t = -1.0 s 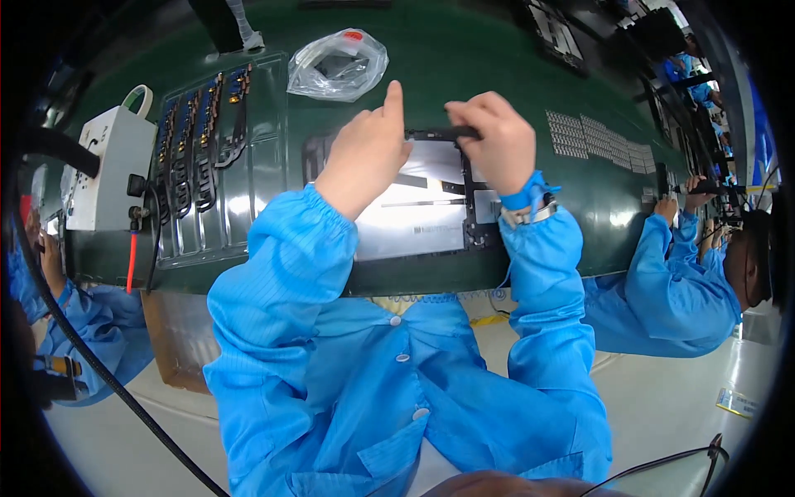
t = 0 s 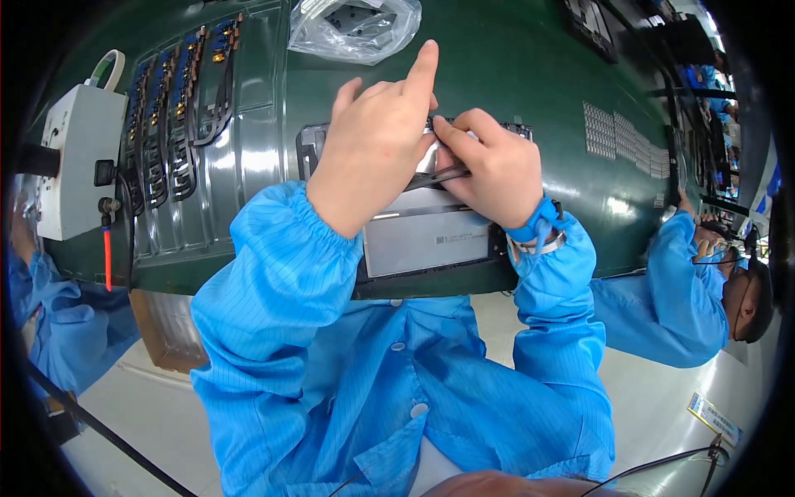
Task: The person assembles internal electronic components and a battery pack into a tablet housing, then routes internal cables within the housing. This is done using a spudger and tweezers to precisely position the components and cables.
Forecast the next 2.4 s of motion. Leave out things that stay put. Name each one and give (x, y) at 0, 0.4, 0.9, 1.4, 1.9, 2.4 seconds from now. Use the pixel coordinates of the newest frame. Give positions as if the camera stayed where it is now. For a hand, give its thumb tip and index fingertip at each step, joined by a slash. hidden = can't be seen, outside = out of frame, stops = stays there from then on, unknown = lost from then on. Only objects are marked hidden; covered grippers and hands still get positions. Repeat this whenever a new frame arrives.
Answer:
black tweezers: (442, 175) (553, 146) (554, 133) (570, 118) (547, 122) (545, 125)
left hand: (423, 134)/(433, 52) (425, 146)/(464, 102) (390, 162)/(439, 119) (389, 170)/(435, 132) (388, 164)/(433, 129) (384, 162)/(434, 132)
right hand: (454, 150)/(443, 127) (534, 140)/(528, 114) (523, 143)/(527, 129) (529, 124)/(522, 112) (522, 139)/(528, 124) (523, 145)/(533, 122)

